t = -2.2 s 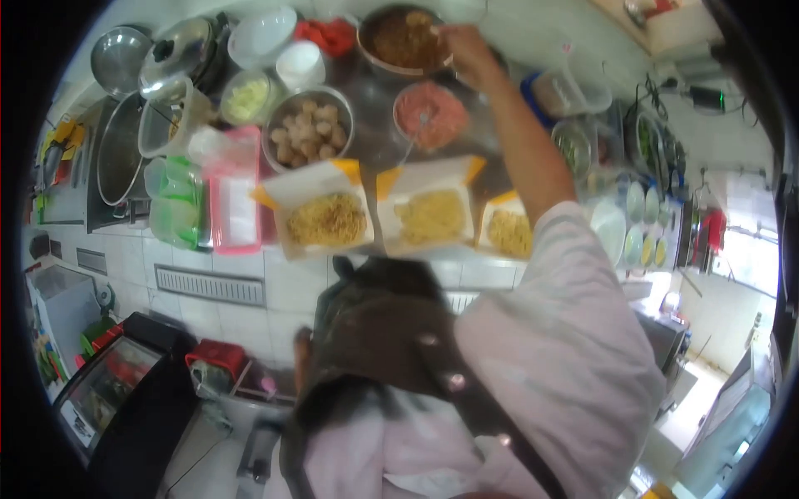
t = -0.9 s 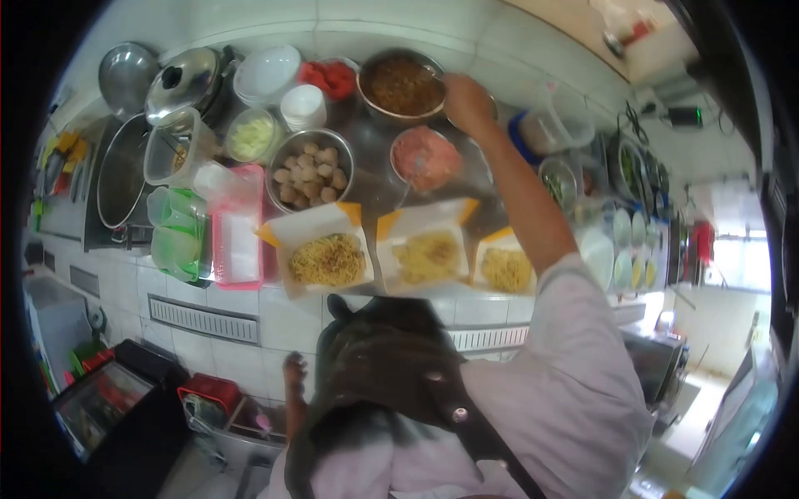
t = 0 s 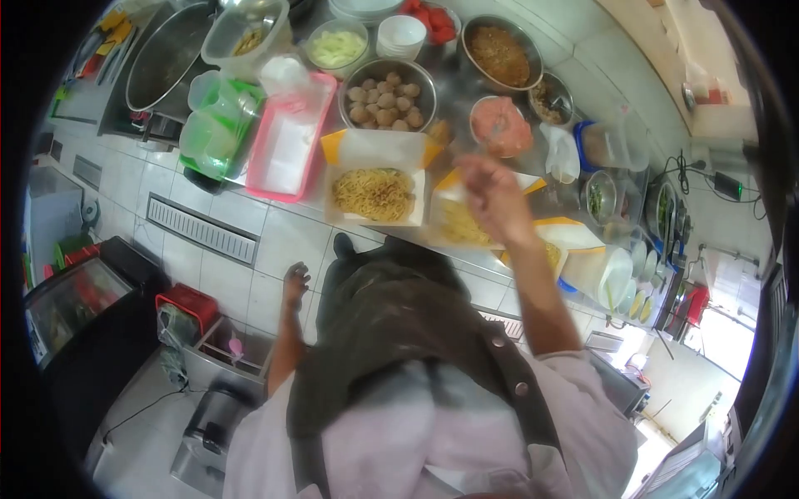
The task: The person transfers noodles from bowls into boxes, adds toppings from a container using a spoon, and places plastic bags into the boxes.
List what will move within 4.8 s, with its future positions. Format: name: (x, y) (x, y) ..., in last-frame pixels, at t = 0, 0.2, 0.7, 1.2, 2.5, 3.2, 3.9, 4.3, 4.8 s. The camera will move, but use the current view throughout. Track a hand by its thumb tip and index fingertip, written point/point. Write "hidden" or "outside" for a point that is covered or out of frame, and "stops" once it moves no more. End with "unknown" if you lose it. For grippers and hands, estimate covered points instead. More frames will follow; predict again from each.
metal spoon: (446, 140) (396, 186) (534, 67) (512, 59) (563, 117) (506, 54) (609, 188) (556, 276) (607, 252)
left hand: (301, 271)/(302, 264) (296, 277)/(297, 271) (292, 285)/(293, 281) (327, 302)/(326, 296) (290, 263)/(292, 258) (327, 315)/(325, 312) (299, 272)/(304, 267) (297, 258)/(299, 255) (336, 286)/(338, 281)
right hand: (474, 168)/(462, 160) (418, 212)/(413, 195) (549, 86)/(544, 75) (524, 65)/(516, 64) (572, 145)/(572, 133) (521, 60)/(511, 58) (613, 218)/(605, 206) (558, 297)/(562, 285) (592, 268)/(596, 259)

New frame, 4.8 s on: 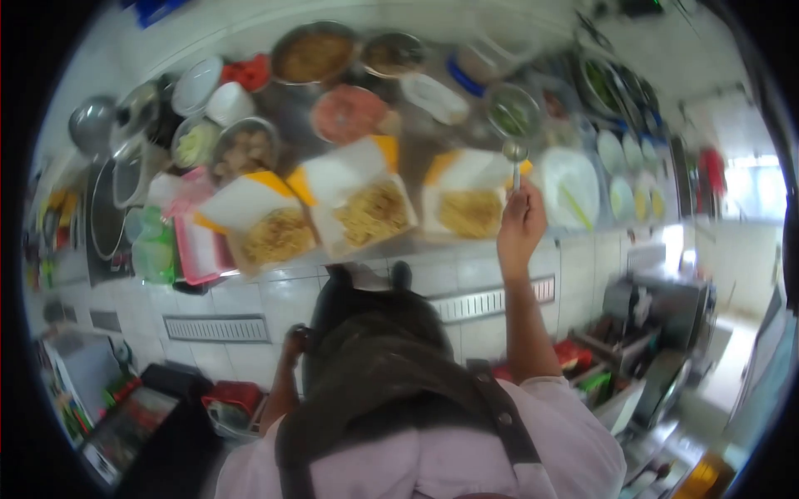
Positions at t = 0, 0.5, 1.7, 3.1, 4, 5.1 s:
metal spoon: (516, 162) (360, 64) (348, 45) (368, 60) (363, 44) (474, 204)
left hand: (303, 330)/(307, 325) (282, 310)/(288, 307) (261, 299)/(270, 298) (261, 294)/(270, 295) (270, 297)/(276, 293) (307, 325)/(310, 320)
right hand: (507, 193)/(506, 179) (334, 59)/(335, 60) (312, 39)/(314, 39) (335, 48)/(335, 49) (333, 43)/(328, 44) (475, 236)/(477, 223)

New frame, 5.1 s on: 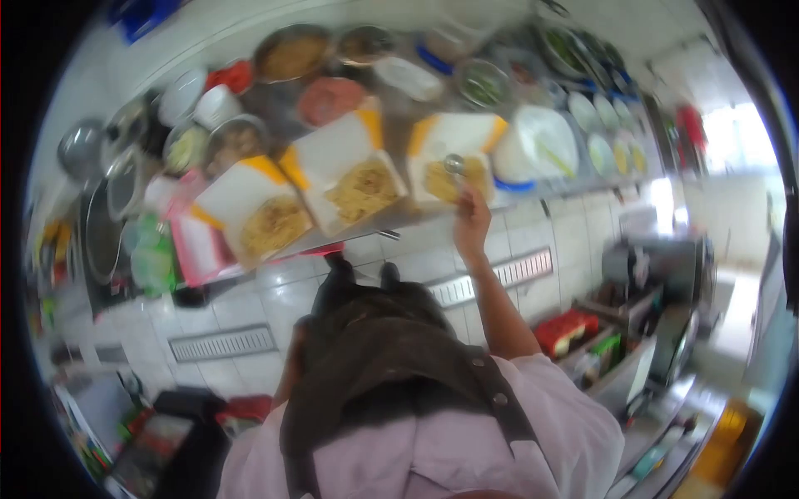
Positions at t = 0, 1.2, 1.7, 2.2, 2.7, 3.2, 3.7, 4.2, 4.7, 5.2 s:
metal spoon: (458, 172) (291, 45) stops
clear plastic sheet: hidden hidden (190, 243) (195, 244) (182, 258) (186, 259) (184, 252) (180, 255) (169, 245) (137, 277)
left hand: (311, 318)/(313, 313) (319, 214)/(316, 212) (235, 263)/(228, 255) (199, 256)/(201, 254) (173, 254)/(171, 243) (183, 249)/(179, 247) (178, 249)/(174, 240) (171, 252)/(168, 241) (160, 285)/(154, 268) (117, 296)/(119, 294)
right hand: (463, 193)/(463, 180) (370, 230)/(370, 222) (351, 247)/(345, 243) (207, 259)/(205, 252) (189, 242)/(186, 227) (183, 242)/(182, 216) (188, 237)/(184, 208) (196, 251)/(184, 238) (192, 250)/(188, 234) (183, 272)/(179, 264)

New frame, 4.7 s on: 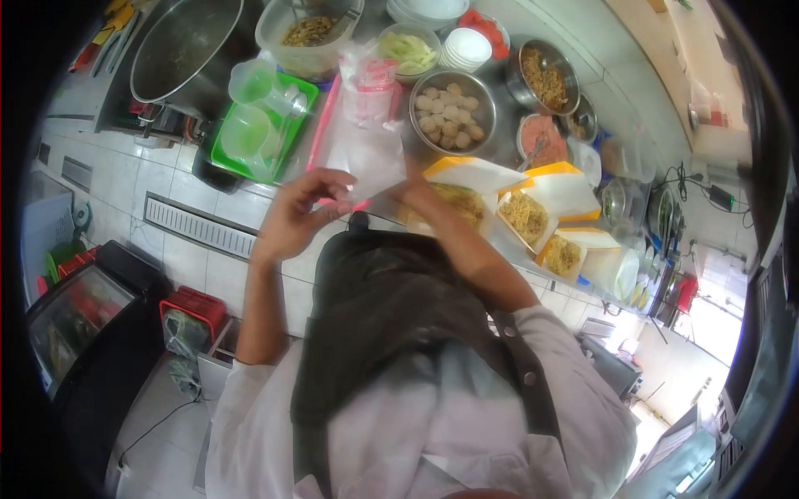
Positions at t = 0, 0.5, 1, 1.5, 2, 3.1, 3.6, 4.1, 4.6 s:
clear plastic sheet: (368, 160) (300, 170) (262, 168) (210, 218) (391, 262) (453, 214) (447, 208) (429, 207) (429, 207)
clear plastic sheet: hidden hidden hidden hidden hidden hidden hidden (350, 179) (345, 164)
bundle of plastic bags: (367, 82) (367, 82) (367, 82) (367, 82) (367, 82) (367, 82) (367, 82) (356, 108) (341, 99)
left hand: (349, 211)/(353, 184) (267, 185)/(270, 184) (176, 186)/(179, 175) (127, 285)/(114, 280) (406, 257)/(422, 249) (425, 215)/(432, 190) (370, 207)/(340, 196) (347, 178)/(342, 167) (326, 173)/(330, 167)
right hand: (363, 173)/(358, 147) (348, 196)/(346, 182) (386, 158)/(366, 161) (336, 180)/(339, 180) (412, 300)/(370, 242) (455, 234)/(450, 221) (433, 227)/(423, 206) (360, 129)/(358, 103) (365, 136)/(355, 123)

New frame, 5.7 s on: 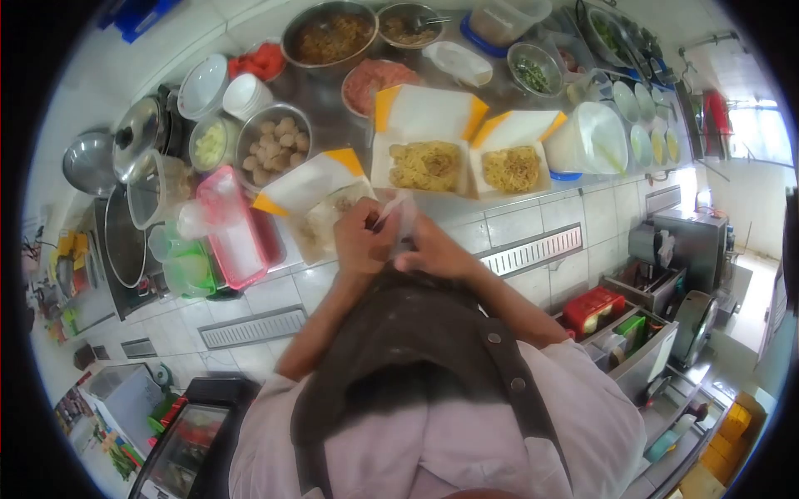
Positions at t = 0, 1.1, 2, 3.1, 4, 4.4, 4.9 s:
clear plastic sheet: (396, 222) (420, 171) (407, 170) (421, 165) stops
clear plastic sheet: hidden hidden hidden (228, 250) (224, 249) (203, 257) (228, 319)
left hand: (390, 212)/(379, 218) (419, 164)/(414, 165) (389, 201)/(385, 188) (237, 256)/(238, 258) (224, 260)/(230, 260) (221, 283)/(220, 281) (211, 304)/(222, 308)
right hand: (394, 256)/(386, 206) (446, 177)/(447, 136) (435, 180)/(422, 160) (226, 225)/(224, 221) (241, 240)/(213, 214) (234, 215)/(213, 204) (227, 274)/(209, 259)

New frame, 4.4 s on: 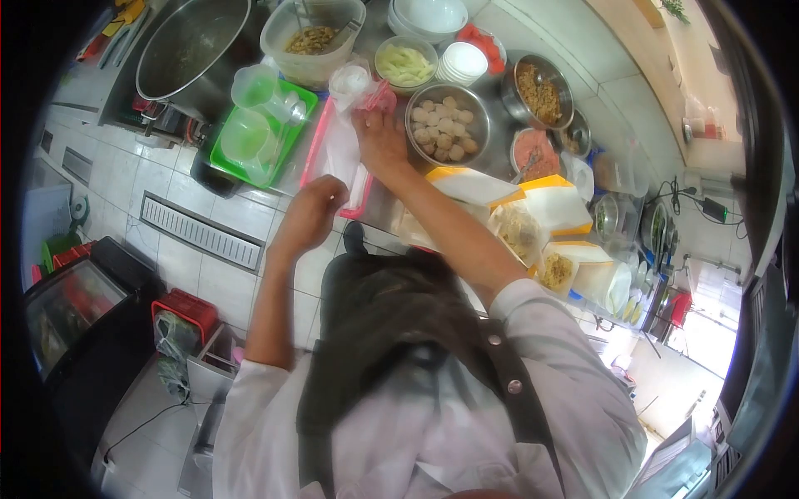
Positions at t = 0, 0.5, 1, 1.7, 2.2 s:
clear plastic sheet: (341, 156) (380, 259) (533, 288) (569, 281) (562, 268)
left hand: (339, 199)/(338, 196) (376, 228)/(373, 239) (539, 265)/(543, 265) (556, 265)/(562, 260) (552, 287)/(555, 271)
right hand: (365, 140)/(359, 112) (382, 204)/(370, 171) (529, 297)/(527, 286) (579, 295)/(587, 287) (557, 280)/(567, 264)

